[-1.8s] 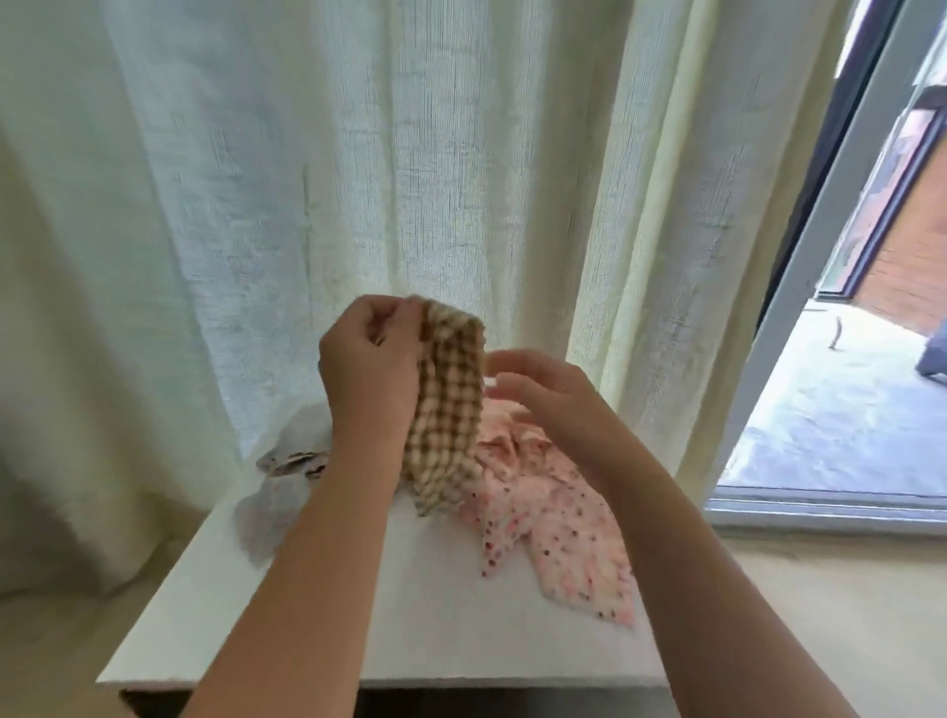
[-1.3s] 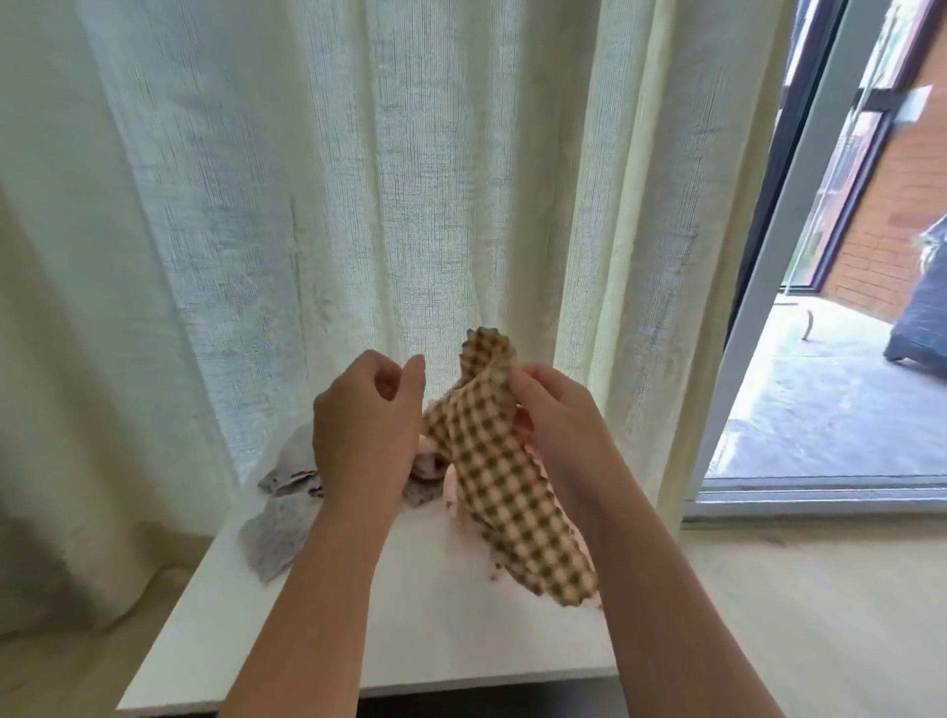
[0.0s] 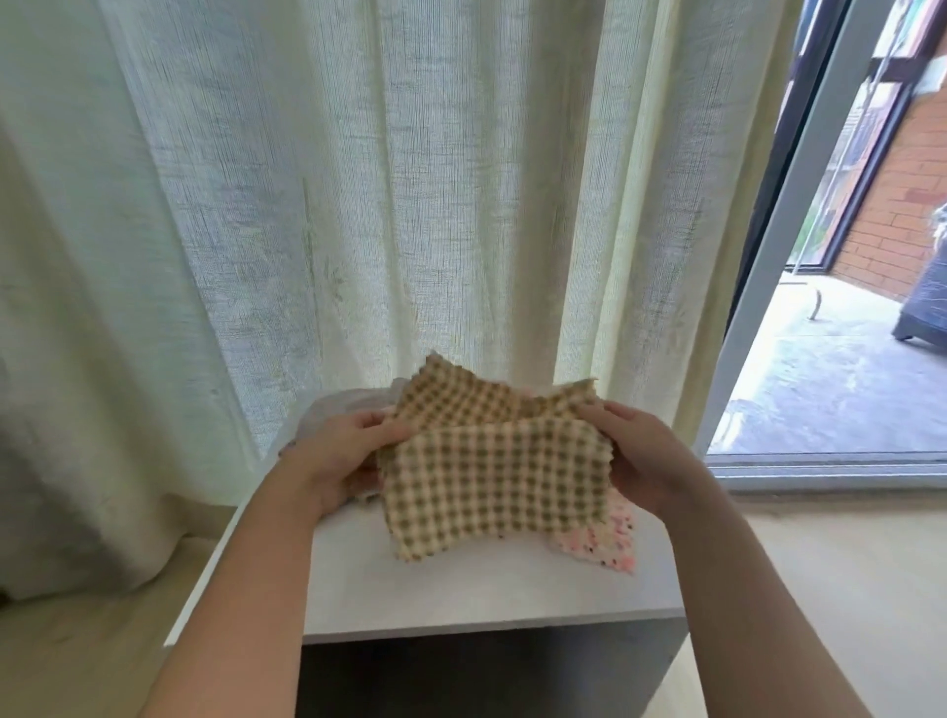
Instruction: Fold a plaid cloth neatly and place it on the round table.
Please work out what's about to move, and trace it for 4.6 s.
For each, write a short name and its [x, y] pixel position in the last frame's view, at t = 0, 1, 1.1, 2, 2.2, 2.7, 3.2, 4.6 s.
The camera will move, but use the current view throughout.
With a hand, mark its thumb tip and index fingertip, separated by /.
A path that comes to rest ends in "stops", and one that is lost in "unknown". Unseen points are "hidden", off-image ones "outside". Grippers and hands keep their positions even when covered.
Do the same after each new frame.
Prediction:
brown plaid cloth: [496, 462] [496, 465] [498, 437] [491, 470] [491, 473] [521, 444] [513, 431] [518, 468]
left hand: [415, 427]/[418, 429] [375, 433]/[384, 437] [374, 426]/[390, 436] [386, 394]/[415, 392] [433, 375]/[468, 376] [498, 363]/[471, 345] [466, 363]/[477, 351] [482, 411]/[494, 412]
right hand: [574, 406]/[561, 416] [624, 440]/[604, 438] [627, 437]/[599, 429] [628, 460]/[573, 455] [529, 426]/[516, 392] [543, 365]/[535, 388] [551, 359]/[538, 363] [555, 374]/[533, 384]

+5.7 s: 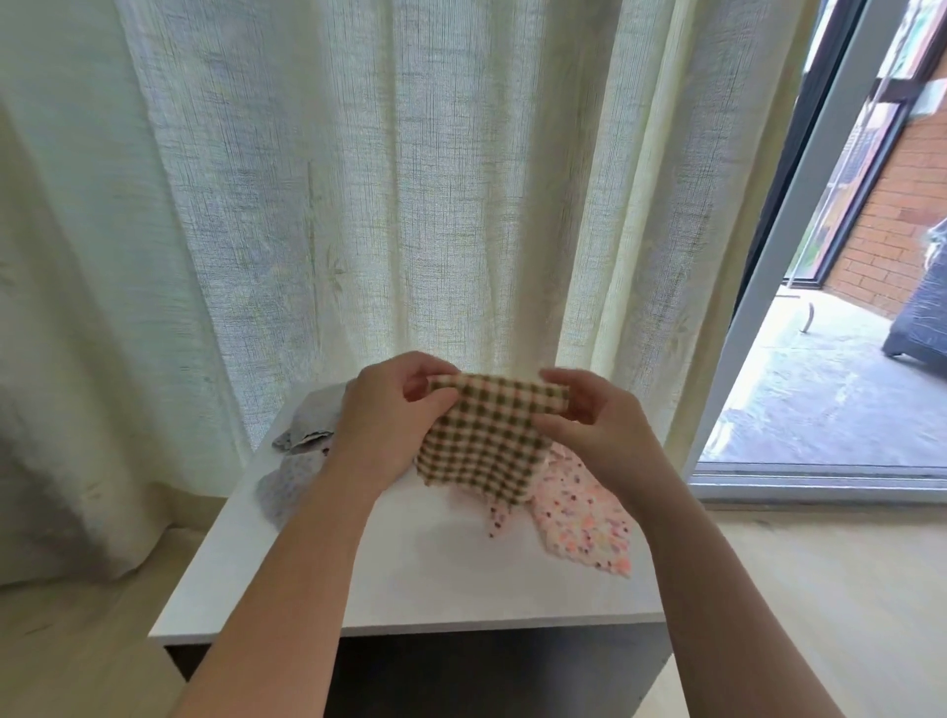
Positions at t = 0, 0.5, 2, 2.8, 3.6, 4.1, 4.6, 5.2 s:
brown plaid cloth: [485, 434] [486, 441] [509, 468] [514, 454] [533, 470] [527, 485] [517, 468] [514, 523]
left hand: [459, 390]/[464, 372] [449, 398]/[472, 409] [461, 429]/[480, 431] [471, 431]/[449, 431] [484, 478]/[457, 474] [479, 503]/[481, 501] [506, 443]/[513, 451] [488, 487]/[501, 510]
right hand: [530, 421]/[534, 375] [511, 448]/[511, 426] [516, 424]/[512, 429] [541, 404]/[548, 401] [553, 407]/[547, 402] [564, 391]/[555, 406] [538, 428]/[529, 431] [553, 455]/[533, 474]

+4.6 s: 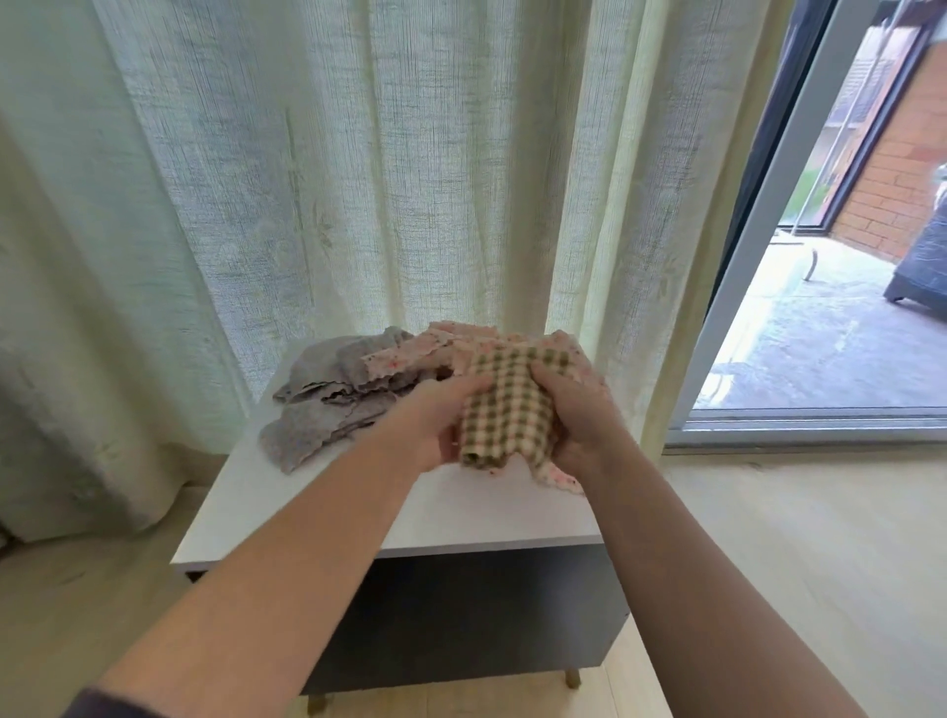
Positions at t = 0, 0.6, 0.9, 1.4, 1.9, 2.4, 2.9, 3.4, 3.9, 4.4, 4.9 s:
brown plaid cloth: [507, 407] [504, 457] [488, 434] [480, 320] outside outside outside outside outside outside outside
left hand: [495, 384]/[503, 392] [478, 423]/[492, 445] [467, 372]/[475, 388] [448, 287]/[472, 279] outside outside outside outside outside outside outside
right hand: [527, 369]/[518, 372] [541, 393]/[522, 412] [530, 358]/[504, 392] [510, 285]/[497, 288] outside outside outside outside outside outside outside

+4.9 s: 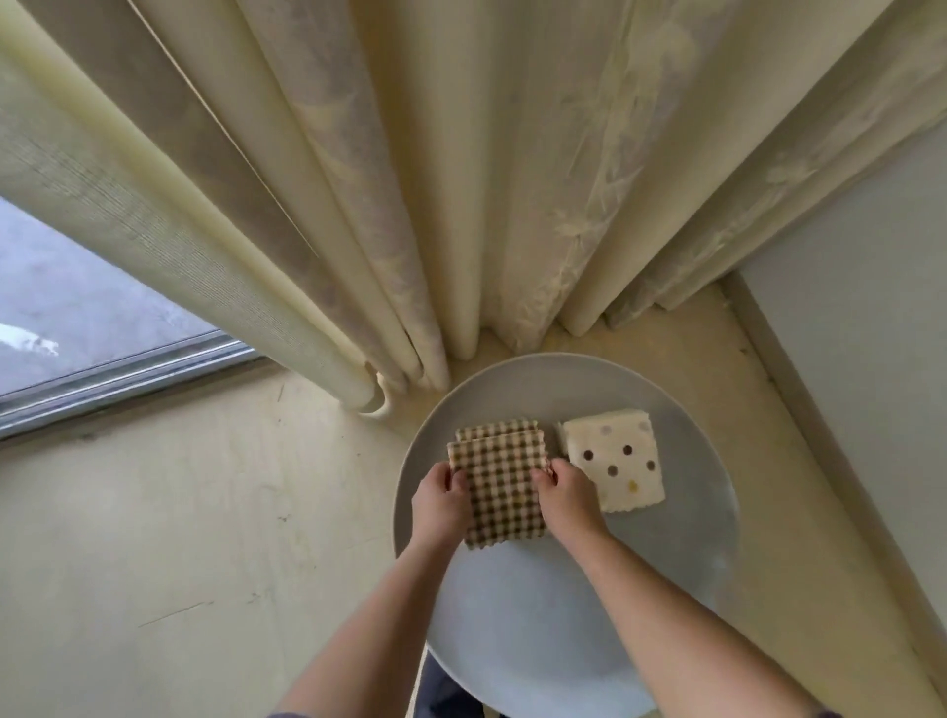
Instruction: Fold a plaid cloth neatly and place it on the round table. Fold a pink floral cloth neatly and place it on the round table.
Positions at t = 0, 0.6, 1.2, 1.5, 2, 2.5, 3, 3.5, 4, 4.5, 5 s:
brown plaid cloth: [500, 487] [500, 468] [501, 455] [501, 455] [501, 455] [501, 455] [501, 455] hidden hidden hidden hidden
left hand: [454, 471]/[466, 482] [459, 448]/[454, 446] [481, 482]/[477, 426] [476, 531]/[445, 458] outside unknown
right hand: [537, 467]/[535, 484] [533, 451]/[539, 443] [523, 471]/[511, 417] [526, 510]/[520, 435] outside outside unknown

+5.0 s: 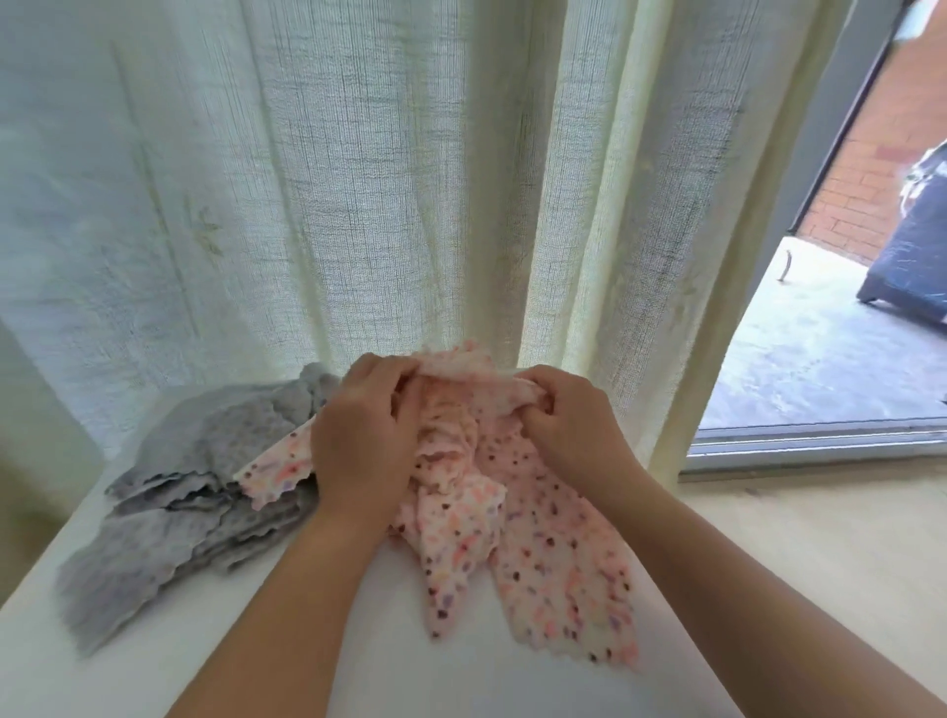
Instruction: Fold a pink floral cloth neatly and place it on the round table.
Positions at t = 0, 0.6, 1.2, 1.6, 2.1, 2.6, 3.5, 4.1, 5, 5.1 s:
pink floral cloth: [459, 403] [439, 367] [388, 568] [371, 583] [428, 528] [436, 586] [425, 603] [413, 642] [418, 631] [415, 634]
left hand: [418, 376]/[417, 367] [275, 182]/[287, 207] [365, 385]/[373, 389] [339, 430]/[341, 432] [301, 402]/[294, 405] [288, 437]/[273, 407] [252, 527]/[246, 526] [190, 520]/[220, 537] [237, 641]/[226, 593] [234, 643]/[224, 595]
right hand: [519, 395]/[499, 394] [593, 334]/[559, 322] [438, 637]/[449, 463] [455, 485]/[449, 521] [539, 388]/[521, 393] [551, 440]/[534, 442] [569, 502]/[552, 469] [625, 511]/[583, 557] [555, 671]/[566, 631] [555, 676]/[563, 621]

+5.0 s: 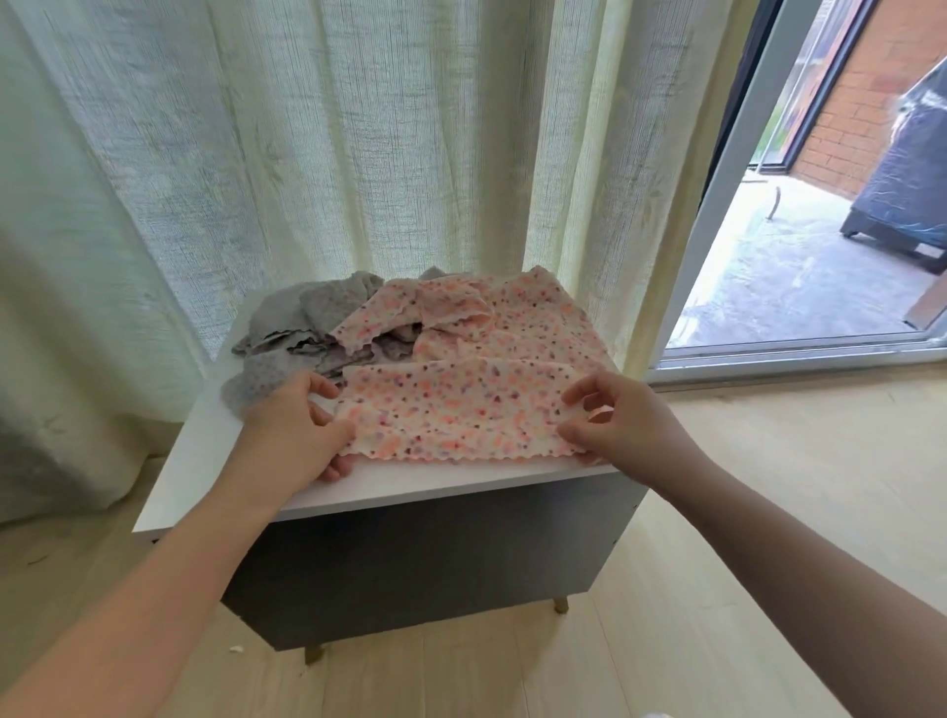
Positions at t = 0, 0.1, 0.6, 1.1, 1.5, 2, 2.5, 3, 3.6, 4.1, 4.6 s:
pink floral cloth: [466, 410] [465, 411] [470, 410] [471, 414] [458, 424] [489, 477] [502, 463] [494, 461] [518, 469] [478, 492] [484, 504]
left hand: [351, 421]/[341, 392] [350, 419]/[339, 393] [449, 386]/[449, 354] [470, 397]/[472, 404] [425, 355]/[448, 357] [448, 399]/[467, 394] [438, 426]/[469, 437] [462, 460]/[490, 413] [467, 460]/[457, 446] [460, 459]/[458, 450] [458, 469]/[436, 467]
right hand: [554, 429]/[561, 407] [554, 431]/[559, 403] [509, 379]/[502, 336] [517, 324]/[513, 325] [559, 370]/[520, 414] [533, 425]/[504, 432] [554, 418]/[538, 424] [531, 447]/[517, 405] [543, 425]/[553, 437] [522, 470]/[515, 456] [526, 469]/[545, 460]

